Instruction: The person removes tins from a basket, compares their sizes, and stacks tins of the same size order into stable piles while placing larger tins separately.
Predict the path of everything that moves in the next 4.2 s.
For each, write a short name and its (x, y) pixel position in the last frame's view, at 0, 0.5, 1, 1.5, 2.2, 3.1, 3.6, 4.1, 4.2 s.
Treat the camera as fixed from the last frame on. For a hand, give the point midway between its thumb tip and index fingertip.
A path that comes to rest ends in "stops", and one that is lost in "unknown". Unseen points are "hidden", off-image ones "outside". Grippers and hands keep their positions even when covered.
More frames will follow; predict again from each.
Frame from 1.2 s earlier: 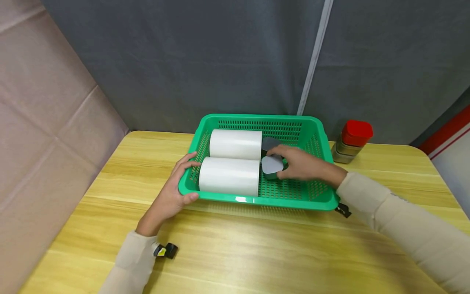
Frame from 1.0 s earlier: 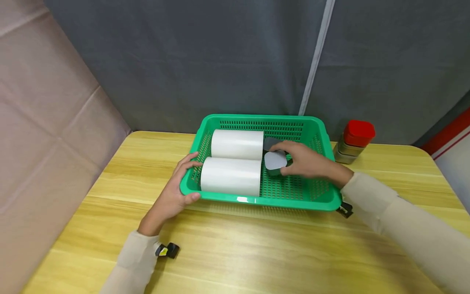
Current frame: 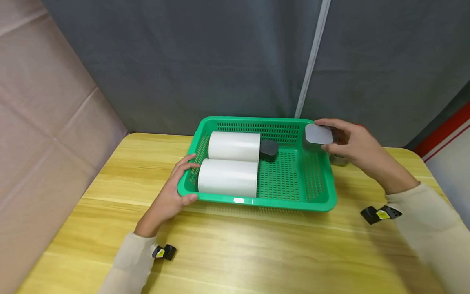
silver square tin: (317, 137) (350, 124) (361, 124) stops
right hand: (319, 134) (354, 121) (364, 120) (365, 119) (365, 119) (368, 103) (329, 99) (293, 107) (288, 108)

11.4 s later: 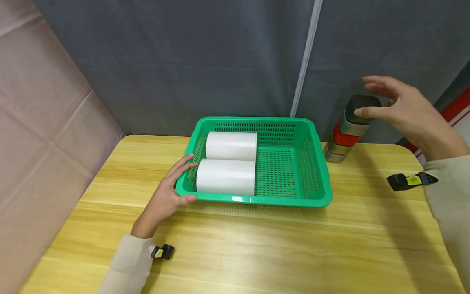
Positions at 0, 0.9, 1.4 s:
right hand: (362, 92) (337, 98) (296, 116)

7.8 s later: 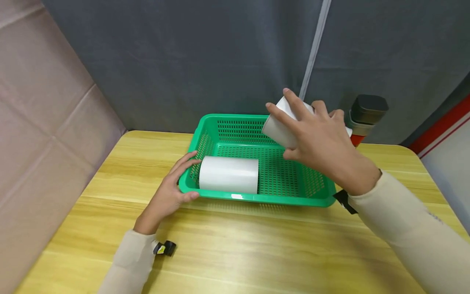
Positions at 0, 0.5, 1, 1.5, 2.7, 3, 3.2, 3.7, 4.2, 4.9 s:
large white cylindrical tin: (297, 129) (321, 136) (345, 148) (382, 159) (399, 156) (394, 153) (391, 153) (389, 150) (388, 152) (387, 154)
right hand: (278, 128) (301, 137) (336, 147) (379, 149) (406, 139) (399, 137) (397, 137) (400, 137) (393, 143) (388, 148)

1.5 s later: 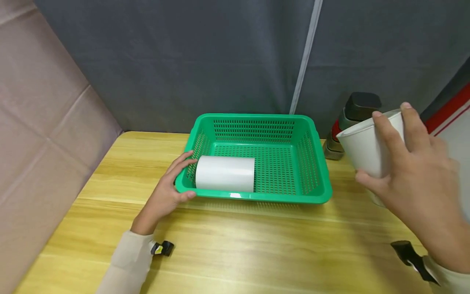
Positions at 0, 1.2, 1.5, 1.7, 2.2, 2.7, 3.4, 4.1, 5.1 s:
large white cylindrical tin: (376, 155) (392, 153) (387, 150) (384, 150) (383, 147) (382, 149) (381, 151) (381, 149) (385, 147)
right hand: (373, 146) (398, 136) (393, 134) (390, 134) (393, 134) (386, 139) (382, 145) (384, 145) (341, 142)

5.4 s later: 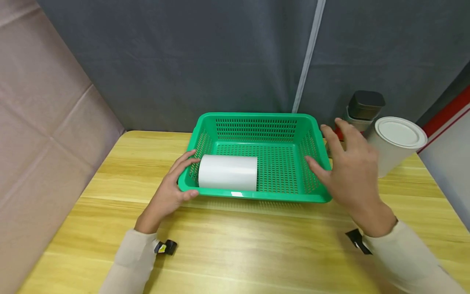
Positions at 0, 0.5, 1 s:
right hand: (318, 142) (279, 150) (248, 162)

